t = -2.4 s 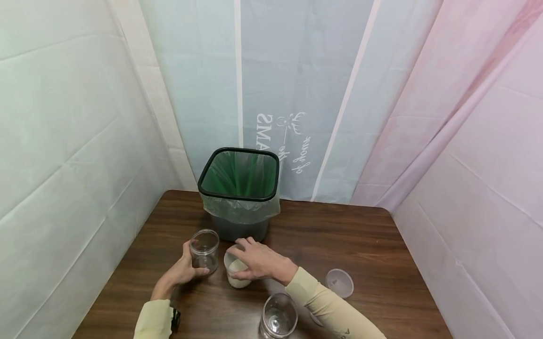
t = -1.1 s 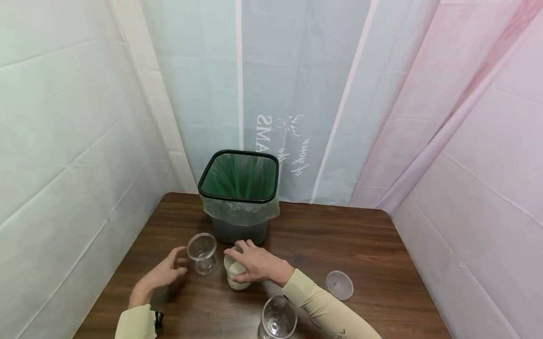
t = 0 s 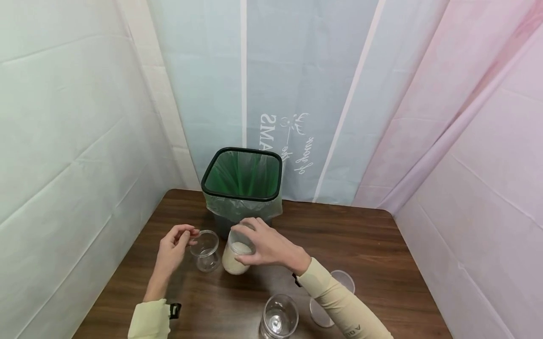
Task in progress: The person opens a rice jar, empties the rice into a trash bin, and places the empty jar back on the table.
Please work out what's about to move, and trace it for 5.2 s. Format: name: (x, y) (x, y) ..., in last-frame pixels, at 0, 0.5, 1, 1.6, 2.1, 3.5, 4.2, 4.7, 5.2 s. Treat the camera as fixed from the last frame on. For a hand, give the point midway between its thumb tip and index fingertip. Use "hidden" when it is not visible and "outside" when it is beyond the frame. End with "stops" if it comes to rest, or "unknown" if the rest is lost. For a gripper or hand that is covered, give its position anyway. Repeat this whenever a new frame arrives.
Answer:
clear plastic rice jar: (238, 251) (233, 243) (229, 239) (226, 235) (226, 240) (229, 247) (223, 244) (236, 251) (236, 251)
clear round screw lid: (243, 237) (244, 230) (241, 229) (239, 224) (239, 229) (246, 240) (241, 239) (251, 245) (254, 246)
left hand: (192, 231) (207, 235) (204, 232) (207, 231) (213, 234) (217, 237) (204, 236) (223, 240) (220, 239)
right hand: (236, 246) (236, 239) (234, 236) (232, 230) (230, 235) (235, 247) (232, 238) (243, 250) (243, 251)

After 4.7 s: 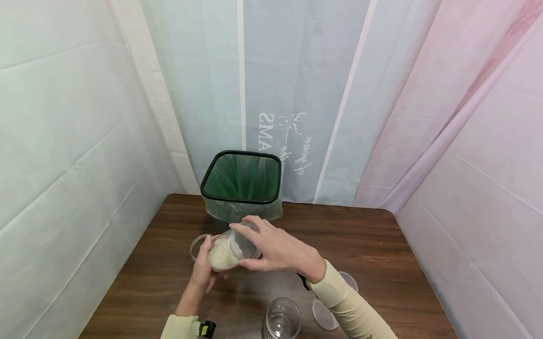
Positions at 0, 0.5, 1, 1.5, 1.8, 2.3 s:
clear plastic rice jar: (232, 249) (231, 248) (226, 239) (230, 244) (238, 252) (238, 246)
clear round screw lid: (246, 241) (249, 242) (246, 231) (248, 237) (254, 244) (261, 238)
left hand: (219, 238) (216, 237) (205, 233) (213, 233) (225, 239) (216, 239)
right hand: (238, 247) (237, 247) (236, 228) (238, 238) (243, 247) (251, 230)

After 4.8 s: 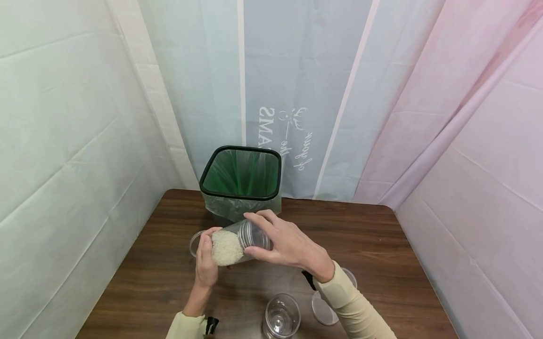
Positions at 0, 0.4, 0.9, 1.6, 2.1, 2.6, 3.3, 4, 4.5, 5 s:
clear plastic rice jar: (236, 243) (228, 236) (217, 223) (208, 210) (198, 202) (192, 193) (185, 175) (189, 170) (192, 175) (193, 171)
clear round screw lid: (258, 236) (250, 229) (249, 218) (267, 229) (271, 241) (274, 251) (280, 258) (281, 262) (286, 266) (286, 266)
left hand: (215, 236) (209, 228) (198, 214) (187, 200) (176, 191) (169, 182) (160, 164) (166, 157) (170, 161) (172, 158)
right hand: (248, 235) (244, 226) (244, 215) (261, 226) (264, 239) (268, 251) (276, 259) (278, 266) (283, 270) (283, 271)

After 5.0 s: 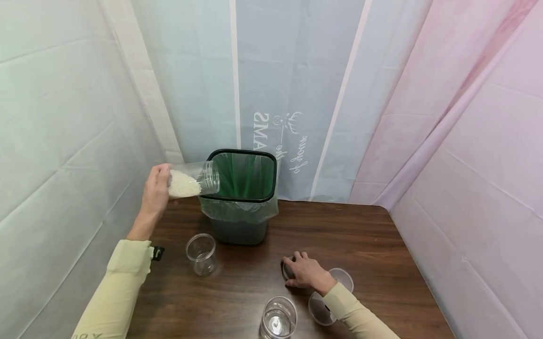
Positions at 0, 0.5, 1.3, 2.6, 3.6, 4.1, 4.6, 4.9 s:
clear plastic rice jar: (193, 180) (197, 178) (199, 177) (201, 169) (206, 169) stops
left hand: (169, 167) (174, 162) (179, 159) (185, 150) (193, 147) (197, 146) (199, 148) (203, 149)
right hand: (289, 274) (287, 277) (288, 278) (286, 262) (285, 262) (285, 261) stops

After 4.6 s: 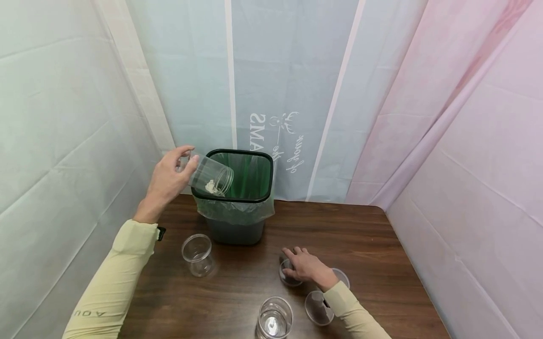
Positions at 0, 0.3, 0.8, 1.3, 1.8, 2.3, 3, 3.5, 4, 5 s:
clear plastic rice jar: (209, 174) (209, 174) (210, 175) (213, 176) (215, 177) (212, 179) (217, 186) (223, 202) (221, 213) (227, 253)
left hand: (198, 152) (203, 153) (213, 158) (222, 170) (218, 169) (206, 170) (200, 183) (207, 201) (204, 216) (212, 256)

